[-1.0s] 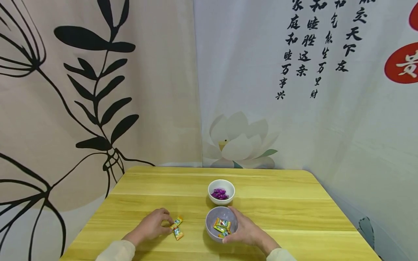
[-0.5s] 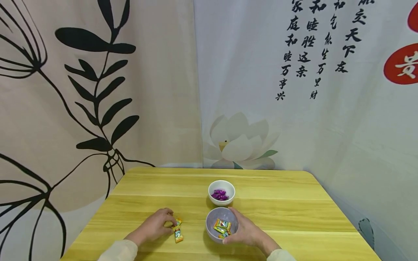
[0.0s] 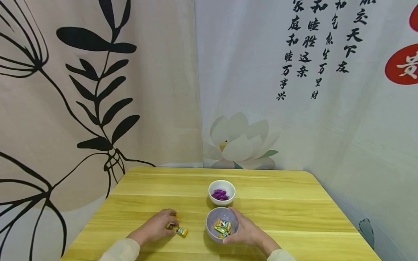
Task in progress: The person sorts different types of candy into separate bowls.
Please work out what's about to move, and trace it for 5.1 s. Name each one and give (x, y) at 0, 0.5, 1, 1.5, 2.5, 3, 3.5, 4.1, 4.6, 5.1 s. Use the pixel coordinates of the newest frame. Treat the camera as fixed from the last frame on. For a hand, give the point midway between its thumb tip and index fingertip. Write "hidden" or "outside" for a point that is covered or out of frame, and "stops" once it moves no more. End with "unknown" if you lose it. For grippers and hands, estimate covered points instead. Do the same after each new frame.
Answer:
yellow wrapped candy: (182, 231) (182, 230) (189, 223) (211, 220) (225, 220) (223, 225) stops
yellow wrapped candy: (173, 224) (173, 224) (173, 224) (173, 224) (173, 224) (173, 224) (173, 224) (173, 222) (171, 219) (180, 213)
left hand: (173, 231) (174, 230) (181, 221) (203, 219) (219, 220) (218, 215) (192, 206) (168, 223) (165, 223) (175, 217)

